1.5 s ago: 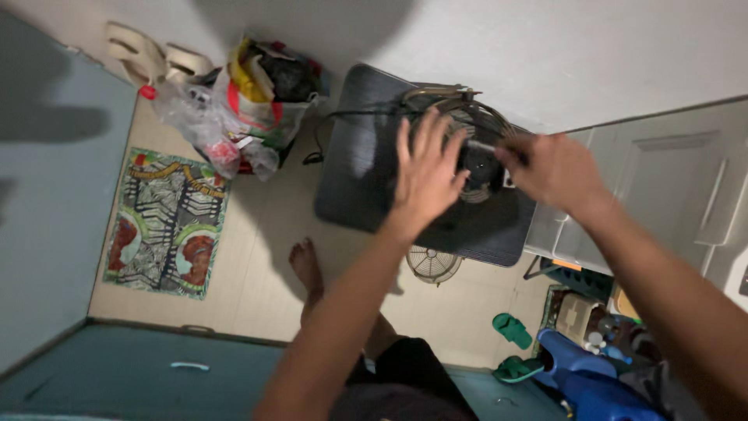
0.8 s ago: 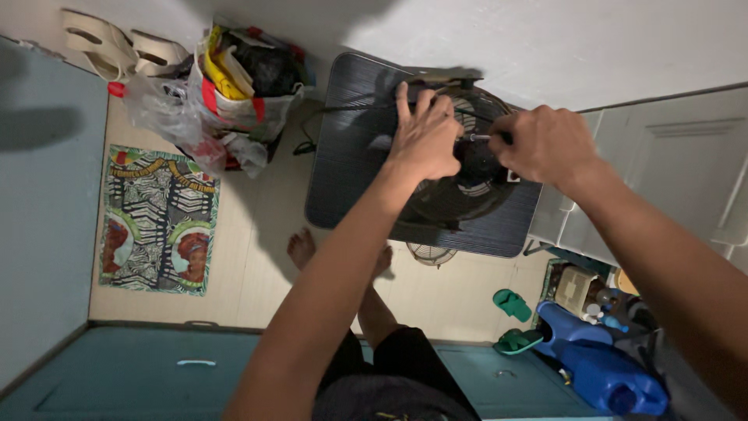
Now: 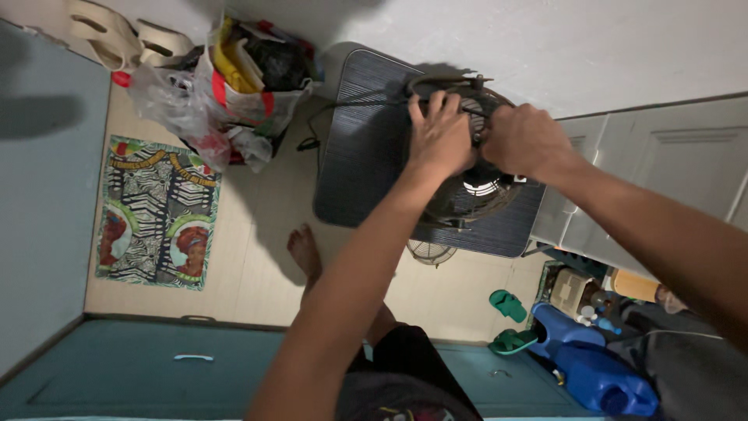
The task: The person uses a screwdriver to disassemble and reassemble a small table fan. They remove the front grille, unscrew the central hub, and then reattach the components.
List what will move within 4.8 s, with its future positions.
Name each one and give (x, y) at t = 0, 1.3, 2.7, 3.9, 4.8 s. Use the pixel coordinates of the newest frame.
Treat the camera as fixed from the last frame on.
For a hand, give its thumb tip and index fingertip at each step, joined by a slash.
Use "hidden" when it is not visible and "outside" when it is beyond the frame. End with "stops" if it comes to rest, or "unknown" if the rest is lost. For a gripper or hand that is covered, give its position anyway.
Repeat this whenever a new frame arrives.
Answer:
small metal table fan: (465, 154) (469, 156) (526, 194) (526, 194) (471, 165)
black-handled screwdriver: (485, 136) (487, 138) outside outside outside
left hand: (467, 152)/(461, 134) (464, 159)/(464, 140) (620, 230)/(591, 219) (580, 222)/(574, 211) (436, 175)/(437, 139)
right hand: (486, 140)/(504, 135) (495, 145)/(508, 143) outside outside (519, 158)/(508, 161)

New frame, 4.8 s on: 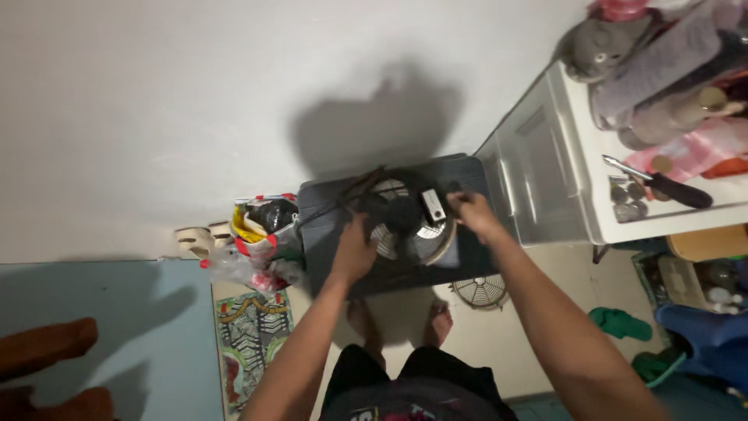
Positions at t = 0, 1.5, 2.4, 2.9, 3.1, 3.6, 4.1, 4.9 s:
small metal table fan: (404, 220) (394, 207) (406, 221) (407, 225) (399, 224) (389, 228) (394, 224) (383, 222)
left hand: (374, 240)/(364, 215) (402, 185)/(379, 187) (350, 227)/(353, 208) (349, 220)/(352, 197) (345, 201)/(348, 183) (361, 224)/(379, 202) (391, 254)/(381, 215) (364, 245)/(366, 207)
right hand: (451, 195)/(451, 198) (419, 218)/(416, 214) (467, 224)/(468, 215) (462, 243)/(464, 235) (447, 254)/(450, 247) (424, 269)/(426, 261) (453, 228)/(452, 210) (432, 225)/(428, 209)

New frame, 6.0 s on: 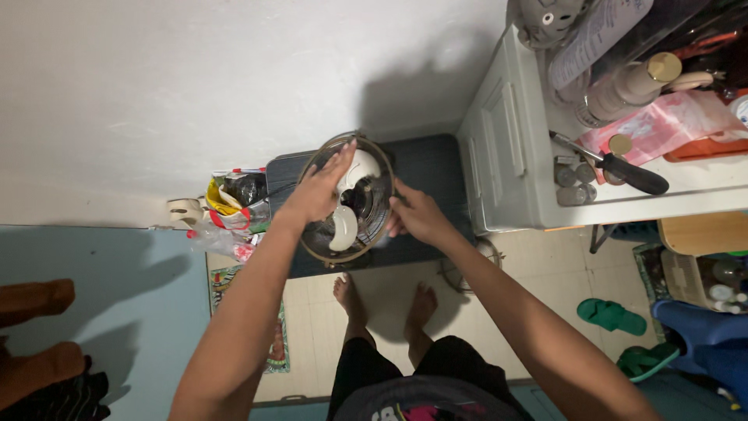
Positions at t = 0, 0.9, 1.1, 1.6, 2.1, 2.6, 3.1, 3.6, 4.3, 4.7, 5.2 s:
small metal table fan: (346, 199) (366, 209) (355, 195) stops
black-handled screwdriver: (610, 164) (614, 148) (614, 154) (673, 127) (675, 143) (687, 148) (684, 150) (683, 152) (661, 151) (517, 145) (339, 139)
small screw: hidden hidden hidden hidden hidden hidden hidden hidden (559, 137) (443, 116) (279, 83)
left hand: (331, 197)/(352, 142) (426, 141)/(412, 142) (516, 146)/(515, 135) (563, 151)/(559, 139) (550, 159)/(562, 141) (557, 154)/(552, 154) (564, 160)/(562, 149) (561, 160)/(562, 150) (555, 144)/(552, 137) (434, 121)/(438, 98) (253, 95)/(263, 56)
right hand: (393, 200)/(393, 174) (617, 144)/(626, 134) (610, 167)/(616, 144) (659, 143)/(671, 123) (666, 161)/(674, 143) (679, 167)/(685, 152) (675, 169)/(683, 155) (672, 170)/(676, 155) (656, 172)/(648, 152) (519, 166)/(507, 140) (361, 148)/(341, 115)

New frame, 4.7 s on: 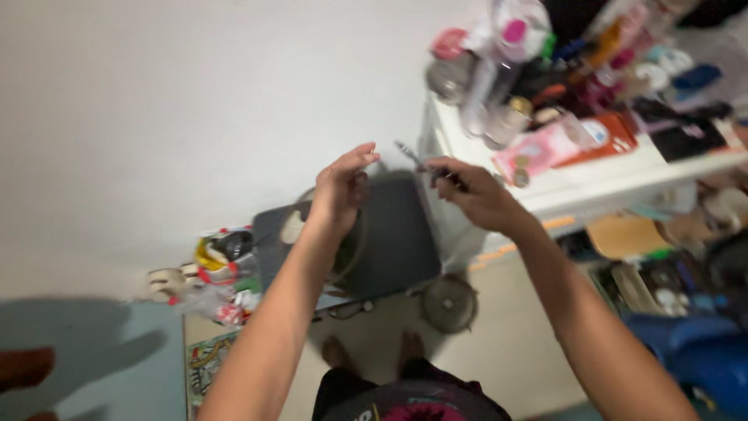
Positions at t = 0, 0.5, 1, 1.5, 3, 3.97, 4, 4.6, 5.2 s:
black-handled screwdriver: (429, 171) (305, 164) (253, 154) (238, 156) (249, 171) (322, 194) (327, 196) (349, 239) (337, 240)
small screw: (376, 157) (250, 138) (203, 132) (194, 138) (204, 146) (291, 180) (297, 183) (332, 240) hidden
left hand: (368, 160)/(372, 145) (232, 146)/(239, 123) (190, 133)/(196, 127) (179, 136)/(187, 131) (188, 144)/(210, 141) (282, 176)/(293, 175) (288, 180)/(299, 178) (323, 239)/(312, 246) (322, 244)/(321, 249)
right hand: (438, 187)/(427, 170) (311, 177)/(295, 157) (257, 166)/(247, 146) (240, 168)/(229, 149) (248, 180)/(246, 167) (326, 205)/(320, 196) (333, 206)/(327, 198) (351, 242)/(347, 235) (350, 253)/(338, 237)

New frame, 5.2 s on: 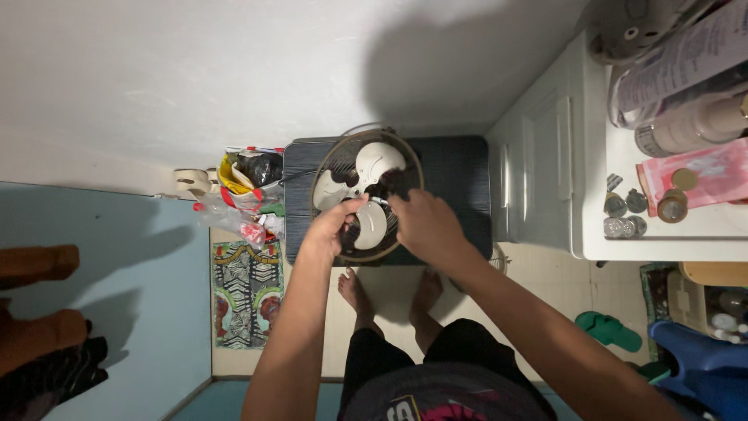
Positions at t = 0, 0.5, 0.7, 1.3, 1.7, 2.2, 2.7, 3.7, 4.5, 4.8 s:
right hand: (404, 223)/(392, 200) (400, 225)/(389, 200) (401, 232)/(395, 211) (394, 228)/(389, 201) (393, 228)/(390, 201) (395, 226)/(393, 201) (394, 228)/(392, 216) (401, 217)/(400, 201) (392, 206)/(398, 198) (396, 209)/(402, 207)

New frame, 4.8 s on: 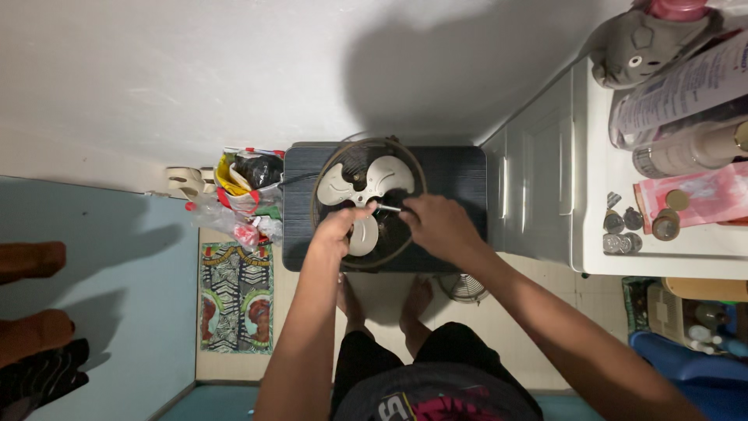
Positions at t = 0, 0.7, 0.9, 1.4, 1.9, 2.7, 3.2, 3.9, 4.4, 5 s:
right hand: (404, 217)/(410, 214) (401, 216)/(400, 221) (396, 216)/(395, 222) (399, 233)/(396, 211) (412, 218)/(421, 204) (422, 220)/(429, 211) (416, 224)/(419, 213) (414, 224)/(426, 214) (416, 230)/(417, 217) (444, 246)/(440, 237)

